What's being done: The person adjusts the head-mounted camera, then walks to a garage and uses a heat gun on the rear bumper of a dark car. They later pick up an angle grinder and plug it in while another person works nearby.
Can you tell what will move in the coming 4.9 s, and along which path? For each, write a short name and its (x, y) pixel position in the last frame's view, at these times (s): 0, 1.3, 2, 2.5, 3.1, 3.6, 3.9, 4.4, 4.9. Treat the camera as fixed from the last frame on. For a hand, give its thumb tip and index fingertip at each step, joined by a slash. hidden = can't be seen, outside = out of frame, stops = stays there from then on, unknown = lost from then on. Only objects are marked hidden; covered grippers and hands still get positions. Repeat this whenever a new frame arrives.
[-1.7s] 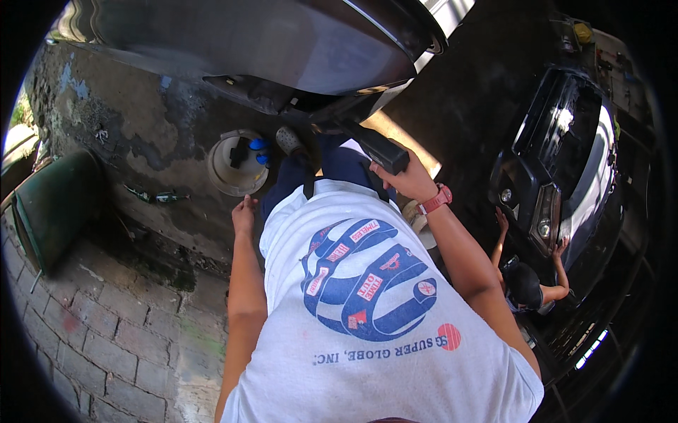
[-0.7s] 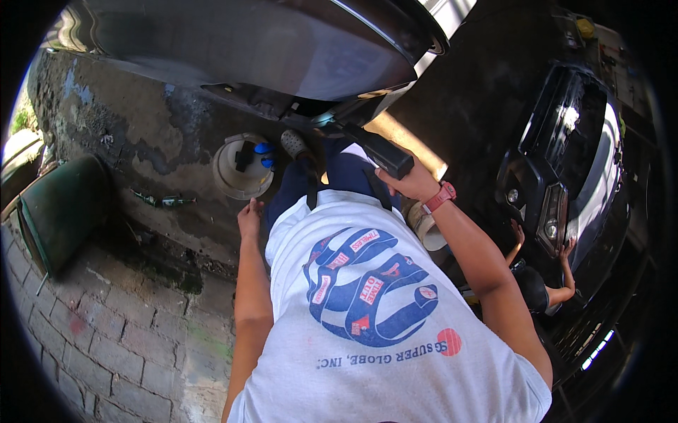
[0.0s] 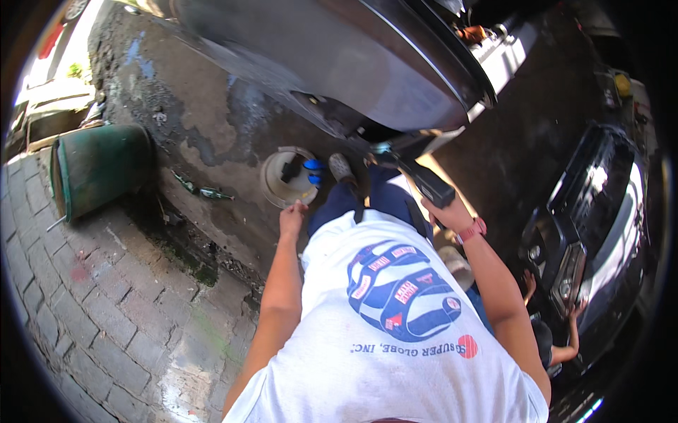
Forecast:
black heat gun: (430, 184) (437, 193) (438, 193) (441, 194) (441, 193) (440, 192) (441, 191) stops
right hand: (422, 203)/(427, 196) (430, 209)/(435, 185) (432, 208)/(436, 185) (436, 208)/(440, 185) (435, 207)/(440, 185) (435, 207)/(441, 182) (436, 206)/(442, 182) (437, 207)/(440, 184) (439, 204)/(437, 187)

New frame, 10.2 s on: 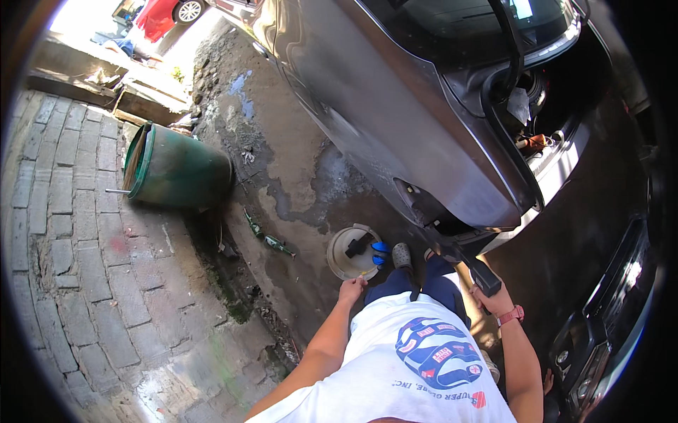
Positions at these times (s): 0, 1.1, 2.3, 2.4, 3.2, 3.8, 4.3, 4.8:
black heat gun: (482, 275) (483, 277) (484, 278) (485, 278) (577, 321) hidden hidden hidden
white power strip: hidden hidden hidden hidden hidden (515, 227) (515, 227) (539, 231)
left hand: (361, 277)/(364, 285) (357, 278)/(360, 287) (352, 276)/(356, 284) (352, 276)/(356, 284) (355, 260)/(357, 269) (411, 272)/(403, 279) (530, 251)/(523, 251) (588, 227)/(583, 207)
right hand: (474, 289)/(476, 282) (473, 290)/(478, 276) (472, 291)/(480, 282) (473, 292)/(481, 282) (562, 319)/(575, 306) unknown

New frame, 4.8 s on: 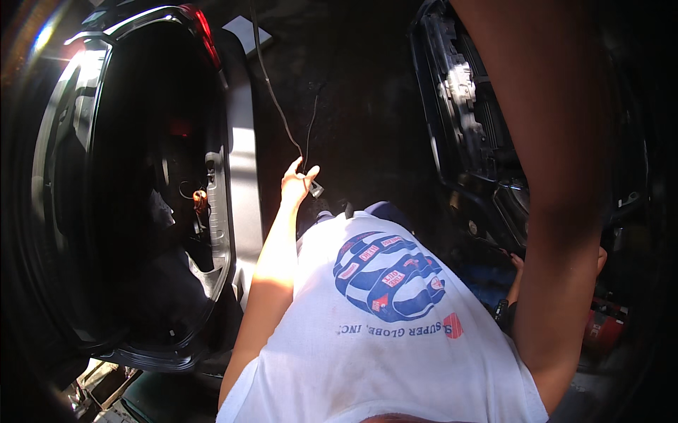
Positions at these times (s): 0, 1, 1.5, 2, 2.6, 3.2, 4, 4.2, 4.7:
black heat gun: hidden hidden hidden hidden outside (256, 24) (246, 47) stops
white power strip: (315, 188) outside outside (242, 18) (248, 46) (242, 66) stops

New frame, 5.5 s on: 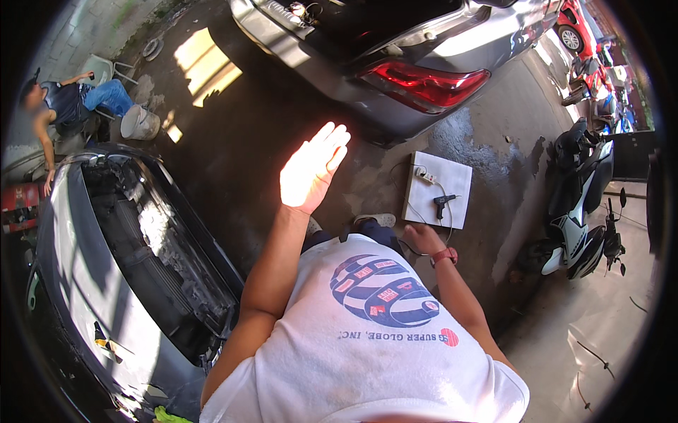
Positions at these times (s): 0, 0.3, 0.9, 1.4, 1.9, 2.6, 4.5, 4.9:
left hand: (305, 143)/(332, 127) (242, 166)/(263, 143) (235, 113)/(229, 97) (221, 209)/(218, 219) (188, 125)/(185, 128) (180, 142)/(192, 157) unknown
right hand: (406, 227)/(409, 230) (305, 153)/(286, 159) (264, 102)/(248, 115) (344, 41)/(330, 44) (418, 71)/(415, 77) (286, 61)/(299, 60) (213, 164)/(217, 172) (221, 195)/(222, 202)

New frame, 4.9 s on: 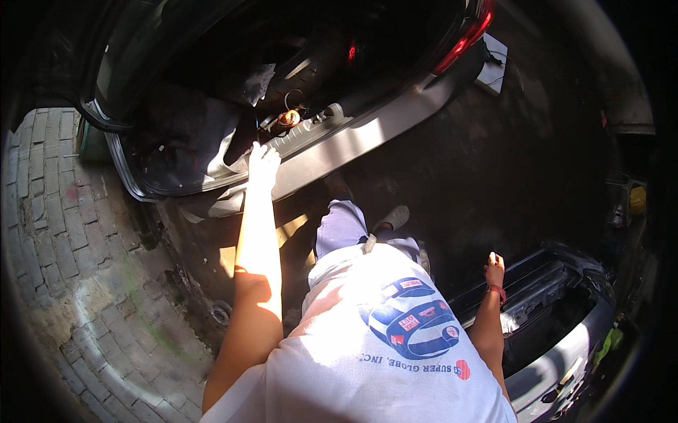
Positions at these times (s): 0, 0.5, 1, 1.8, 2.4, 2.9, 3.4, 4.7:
orange and black angle grinder: (286, 121) (286, 121) (280, 124) (194, 180) (144, 253) (97, 382) (558, 182) hidden
left hand: (255, 142)/(266, 144) (291, 169)/(302, 172) (264, 174)/(276, 173) (175, 199)/(188, 158) unknown
right hand: (491, 253)/(491, 254) (313, 151)/(320, 124) (282, 131)/(292, 123) (270, 167)/(270, 152) (418, 149)/(400, 161) unknown

